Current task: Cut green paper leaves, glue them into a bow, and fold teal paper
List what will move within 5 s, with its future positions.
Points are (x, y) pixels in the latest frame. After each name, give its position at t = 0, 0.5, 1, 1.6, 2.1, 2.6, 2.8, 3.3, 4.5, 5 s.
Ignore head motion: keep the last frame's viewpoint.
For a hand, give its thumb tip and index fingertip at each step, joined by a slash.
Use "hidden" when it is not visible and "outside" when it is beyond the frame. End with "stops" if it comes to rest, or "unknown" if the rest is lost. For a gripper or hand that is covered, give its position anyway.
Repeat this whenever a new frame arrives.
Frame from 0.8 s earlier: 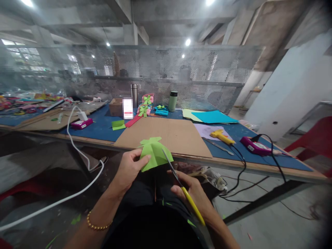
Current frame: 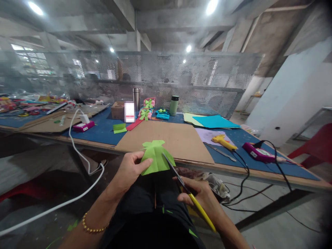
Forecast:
green paper leaf cutout: (156, 157) (158, 157) (158, 158) (158, 159) (156, 162) (156, 163) (155, 165) (153, 167) (151, 159) (163, 154)
scissors with yellow and red handles: (188, 192) (191, 190) (193, 191) (194, 192) (194, 193) (194, 193) (195, 194) (194, 196) (194, 196) (191, 174)
left hand: (154, 160)/(156, 159) (157, 161)/(157, 164) (157, 162)/(153, 169) (155, 163)/(156, 168) (153, 163)/(147, 170) (154, 165)/(149, 172) (152, 166)/(144, 171) (149, 168)/(138, 170) (148, 161)/(143, 167) (164, 158)/(165, 157)
right hand: (176, 196)/(173, 183) (180, 196)/(175, 187) (180, 197)/(177, 188) (181, 198)/(177, 186) (182, 199)/(178, 189) (183, 200)/(180, 188) (182, 200)/(179, 193) (180, 203)/(180, 198) (186, 205)/(185, 195) (171, 165)/(179, 150)

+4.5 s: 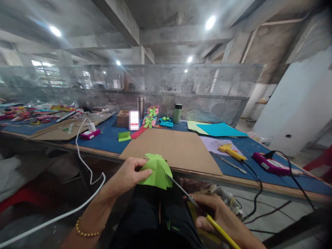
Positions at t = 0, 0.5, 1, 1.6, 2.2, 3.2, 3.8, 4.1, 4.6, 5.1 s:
green paper leaf cutout: (156, 170) (169, 165) (176, 171) (177, 171) (176, 172) (165, 160) (165, 171) (169, 172) (171, 179) (174, 177)
scissors with yellow and red handles: (203, 213) (199, 187) (204, 190) (205, 189) (205, 189) (193, 219) (215, 205) (211, 199) (203, 199) (205, 198)
left hand: (153, 172)/(148, 178) (170, 170)/(171, 168) (177, 176)/(176, 181) (174, 175)/(168, 186) (173, 178)/(167, 189) (158, 164)/(151, 174) (157, 173)/(149, 182) (161, 174)/(152, 184) (164, 181)/(155, 191) (173, 182)/(170, 189)
right hand: (195, 223)/(192, 211) (177, 177)/(184, 161) (185, 176)/(192, 165) (187, 176)/(193, 163) (186, 177)/(190, 165) (182, 218)/(173, 205) (198, 195)/(195, 187) (193, 186)/(196, 174) (183, 186)/(186, 173) (185, 187)/(187, 173)

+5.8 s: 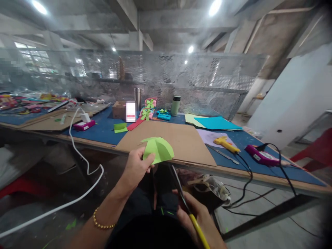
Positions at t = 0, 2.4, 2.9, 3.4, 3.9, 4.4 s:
green paper leaf cutout: (157, 150) (161, 173) (161, 173) (162, 173) (158, 155) (159, 156)
scissors with yellow and red handles: (187, 208) hidden (200, 208) (200, 208) (191, 212) (181, 204)
left hand: (156, 154)/(155, 158) (157, 177)/(151, 182) (156, 177)/(150, 183) (156, 177)/(151, 183) (154, 159)/(151, 166) (157, 161)/(154, 168)

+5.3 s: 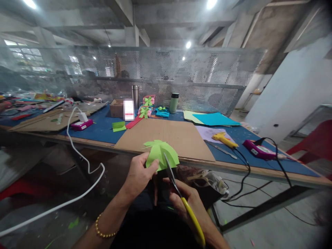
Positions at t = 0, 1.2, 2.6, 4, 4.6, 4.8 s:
scissors with yellow and red handles: (181, 196) (179, 195) (180, 196) (180, 197) (181, 198) (183, 202)
right hand: (169, 195)/(163, 184) (167, 194)/(162, 182) (168, 196)/(163, 186) (168, 196)/(163, 188) (169, 201)/(164, 189) (170, 205)/(164, 192)

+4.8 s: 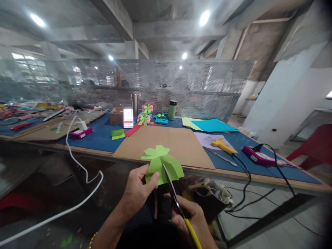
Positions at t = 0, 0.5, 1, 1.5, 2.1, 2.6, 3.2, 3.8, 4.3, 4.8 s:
green paper leaf cutout: (162, 165) (163, 167) (162, 168) (164, 170) (164, 172) (165, 171) (155, 166) (155, 174) (155, 177) (156, 179)
scissors with yellow and red handles: (183, 214) (183, 213) (182, 213) (182, 213) (180, 211) (180, 207) (200, 211) (198, 217) stops
left hand: (159, 172)/(158, 182) (163, 174)/(159, 183) (163, 174)/(160, 182) (164, 175)/(161, 184) (165, 175)/(162, 184) (165, 176)/(162, 185) (152, 172)/(150, 178) (150, 181)/(145, 187) (149, 183)/(143, 188) (150, 185)/(146, 192)
right hand: (169, 218)/(163, 203) (169, 214)/(163, 198) (168, 215)/(163, 198) (168, 213)/(162, 197) (169, 217)/(163, 197) (169, 215)/(163, 198) (191, 226)/(180, 203) (190, 228)/(178, 222) (193, 227)/(182, 223) (190, 230)/(178, 218)

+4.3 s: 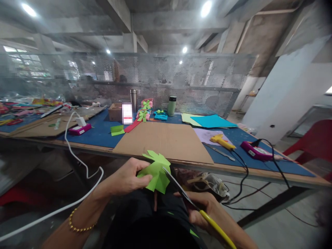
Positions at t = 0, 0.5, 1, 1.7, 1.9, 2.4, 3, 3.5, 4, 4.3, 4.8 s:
green paper leaf cutout: (155, 172) (155, 174) (156, 174) (161, 161) (165, 166) (168, 168) (166, 168) (158, 165) (162, 166) stops
scissors with yellow and red handles: (198, 209) (198, 209) (195, 196) (192, 181) (192, 180) (194, 183) (194, 188) (216, 194) (229, 208) (212, 204) (191, 187)
small green paper scrap: hidden hidden hidden hidden hidden hidden (175, 175) (198, 182) (211, 213) hidden hidden
left hand: (149, 177)/(143, 182) (150, 179)/(146, 185) (151, 181)/(145, 186) (160, 166)/(157, 174) (165, 171)/(162, 179) (168, 173)/(173, 170) (167, 175)/(169, 178) (163, 171)/(164, 167) (165, 171)/(165, 170) (166, 171)/(168, 168) (170, 174)/(173, 174)

